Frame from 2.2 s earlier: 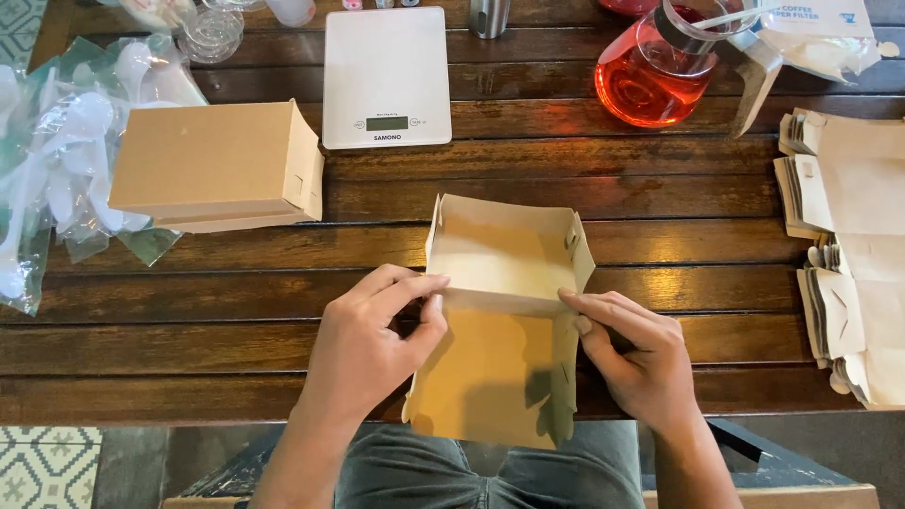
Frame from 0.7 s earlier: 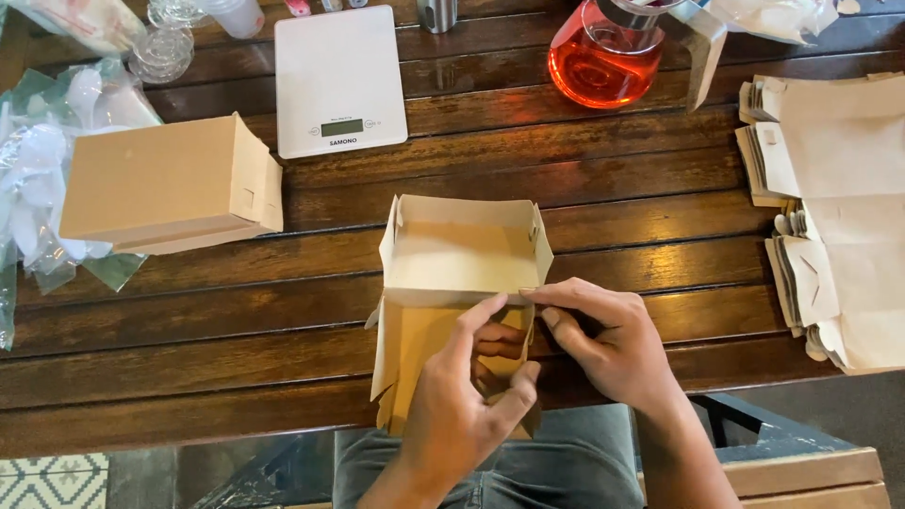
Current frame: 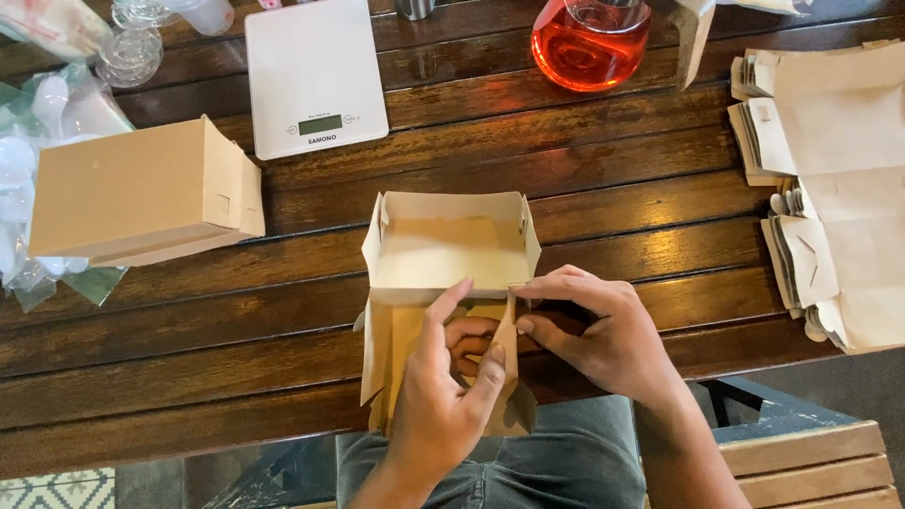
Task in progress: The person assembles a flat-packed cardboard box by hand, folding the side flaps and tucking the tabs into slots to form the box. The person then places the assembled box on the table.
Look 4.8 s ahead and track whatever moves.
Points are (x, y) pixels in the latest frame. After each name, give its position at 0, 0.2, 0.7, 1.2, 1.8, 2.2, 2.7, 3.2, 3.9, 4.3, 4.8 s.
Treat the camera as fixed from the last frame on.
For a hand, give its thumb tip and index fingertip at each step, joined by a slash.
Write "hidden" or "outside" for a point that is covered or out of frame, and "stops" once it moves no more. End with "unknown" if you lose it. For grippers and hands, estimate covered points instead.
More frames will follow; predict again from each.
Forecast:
open kraft cardboard clamshell box: (447, 303) (448, 303) (446, 300) (446, 300) (448, 299) (448, 299) (448, 299) (463, 293) stops
left hand: (504, 350)/(467, 282) (499, 346)/(466, 282) (507, 360)/(473, 284) (509, 361)/(473, 282) (509, 352)/(483, 284) (522, 359)/(486, 283) (499, 359)/(471, 278) (454, 422)/(451, 391) (365, 323)/(343, 245) (395, 336)/(362, 246) (404, 331)/(362, 251)
right hand: (521, 322)/(512, 295) (521, 319)/(511, 291) (526, 310)/(510, 287) (525, 308)/(511, 291) (524, 313)/(520, 284) (550, 313)/(564, 295) (512, 338)/(538, 288) (543, 315)/(554, 267) (377, 394)/(405, 349) (432, 364)/(433, 331) (439, 360)/(430, 325)

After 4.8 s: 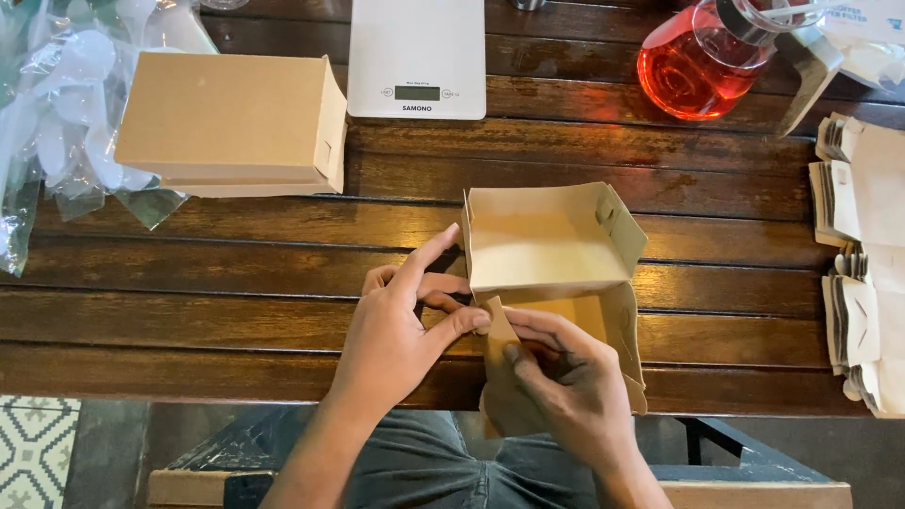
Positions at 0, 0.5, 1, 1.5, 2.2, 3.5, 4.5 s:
left hand: (489, 318)/(453, 230) (488, 321)/(450, 229) (489, 320)/(453, 232) (481, 326)/(454, 231) (477, 324)/(447, 221) (479, 307)/(412, 219) (502, 302)/(434, 165)
right hand: (509, 353)/(503, 316) (510, 357)/(502, 317) (518, 354)/(504, 315) (507, 358)/(497, 323) (486, 374)/(480, 321) (531, 382)/(524, 340) (614, 313)/(669, 223)

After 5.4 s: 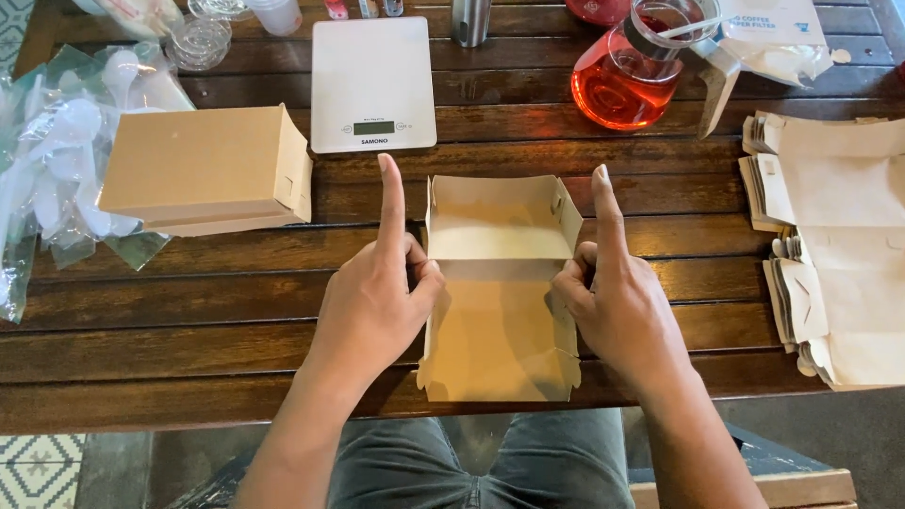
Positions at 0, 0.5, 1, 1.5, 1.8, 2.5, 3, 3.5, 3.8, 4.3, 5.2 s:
open kraft cardboard clamshell box: (499, 280) (500, 282) (503, 277) (505, 272) (504, 275) (505, 272) (504, 265) stops
left hand: (430, 271)/(388, 163) (438, 303)/(404, 185) (443, 299)/(390, 187) (438, 403)/(425, 317) (436, 392)/(436, 328) (426, 372)/(443, 331) (417, 351)/(440, 329) (419, 343)/(442, 328) (465, 317)/(482, 304) (551, 300)/(571, 307) (553, 292)/(550, 302)
right hand: (577, 283)/(601, 170) (569, 309)/(592, 202) (557, 302)/(604, 194) (575, 403)/(593, 302) (582, 380)/(576, 317) (585, 363)/(575, 323) (587, 339)/(581, 317) (574, 356)/(582, 333) (575, 348)/(575, 325) (574, 349)/(581, 323) (574, 345)/(575, 330)

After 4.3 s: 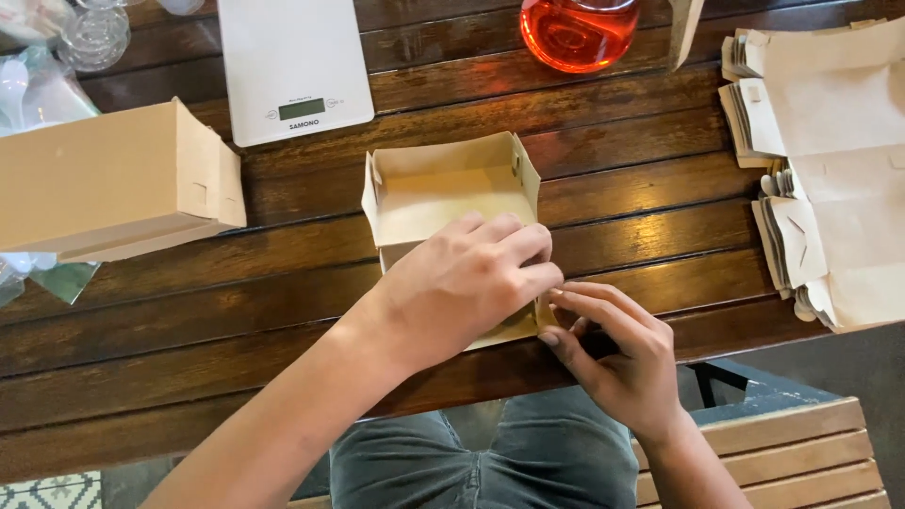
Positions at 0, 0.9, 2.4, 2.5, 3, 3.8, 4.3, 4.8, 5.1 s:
left hand: (515, 281)/(537, 286) (515, 272)/(514, 284) (538, 294)/(533, 299) (537, 294)/(538, 299) (521, 283)/(550, 272) (524, 277)/(533, 290) (527, 304)/(553, 246) (363, 338)/(366, 299) (367, 350)/(386, 321)
right hand: (545, 331)/(550, 301) (543, 329)/(543, 312) (542, 336)/(546, 321) (541, 339)/(545, 317) (546, 328)/(554, 317) (538, 336)/(557, 312) (538, 345)/(565, 301) (476, 340)/(486, 288) (378, 341)/(382, 288)

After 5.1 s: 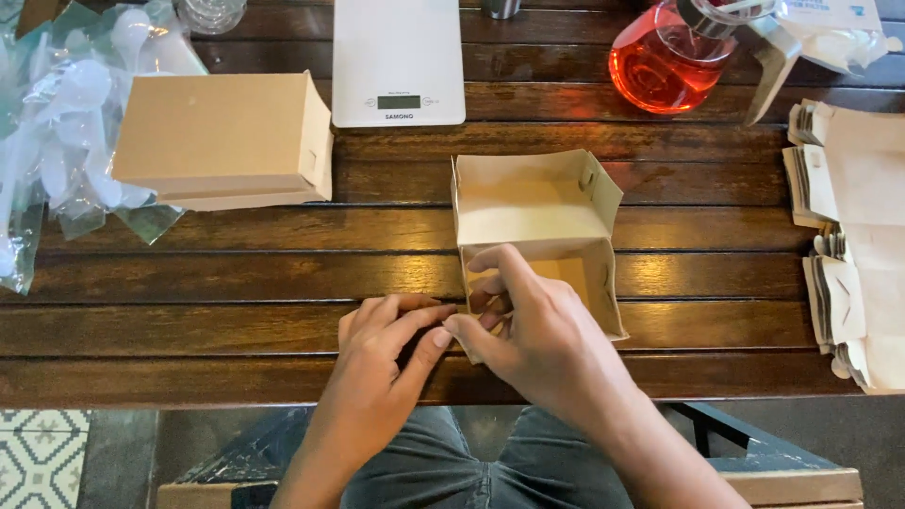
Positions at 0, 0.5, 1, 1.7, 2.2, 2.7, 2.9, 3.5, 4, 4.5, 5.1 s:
open kraft cardboard clamshell box: (537, 252) (549, 246) (555, 247) (556, 247) (538, 252) (531, 249) (530, 250) (541, 246) stops
left hand: (445, 333)/(457, 311) (487, 326)/(478, 309) (498, 329)/(467, 301) (503, 332)/(483, 322) (496, 338)/(459, 310) (484, 377)/(468, 337) (481, 363)/(468, 336) (483, 350)/(482, 344) (485, 349)/(475, 323) (481, 346)/(473, 320) (477, 353)/(451, 288)
right hand: (459, 326)/(470, 277) (506, 310)/(514, 252) (512, 311)/(532, 256) (509, 316)/(526, 260) (501, 326)/(514, 286) (499, 314)/(517, 282) (497, 316)/(512, 282) (490, 322)/(500, 285) (488, 318)/(496, 280) (513, 361)/(506, 344) (503, 358)/(501, 339)

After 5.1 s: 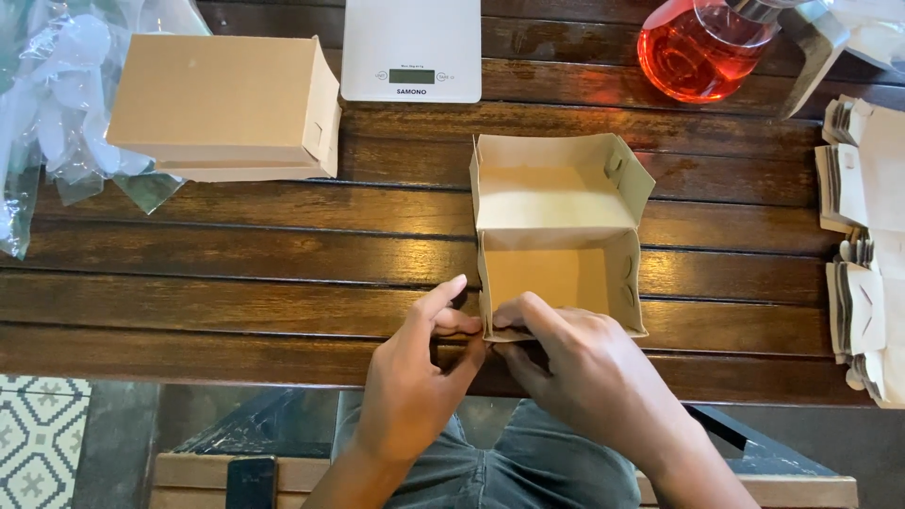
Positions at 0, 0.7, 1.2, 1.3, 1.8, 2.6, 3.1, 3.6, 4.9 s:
left hand: (480, 345)/(457, 276) (482, 339)/(474, 312) (497, 305)/(446, 218) (506, 305)/(469, 197) (474, 316)/(462, 178) (485, 303)/(447, 160) (471, 271)/(446, 148) (470, 237)/(450, 116) (488, 208)/(434, 109)
right hand: (507, 352)/(506, 331) (503, 341)/(503, 331) (629, 288)/(674, 254) (595, 323)/(650, 253) (623, 321)/(648, 256) (600, 306)/(688, 194) (631, 288)/(681, 177) (629, 259)/(682, 154) (643, 242)/(690, 151)

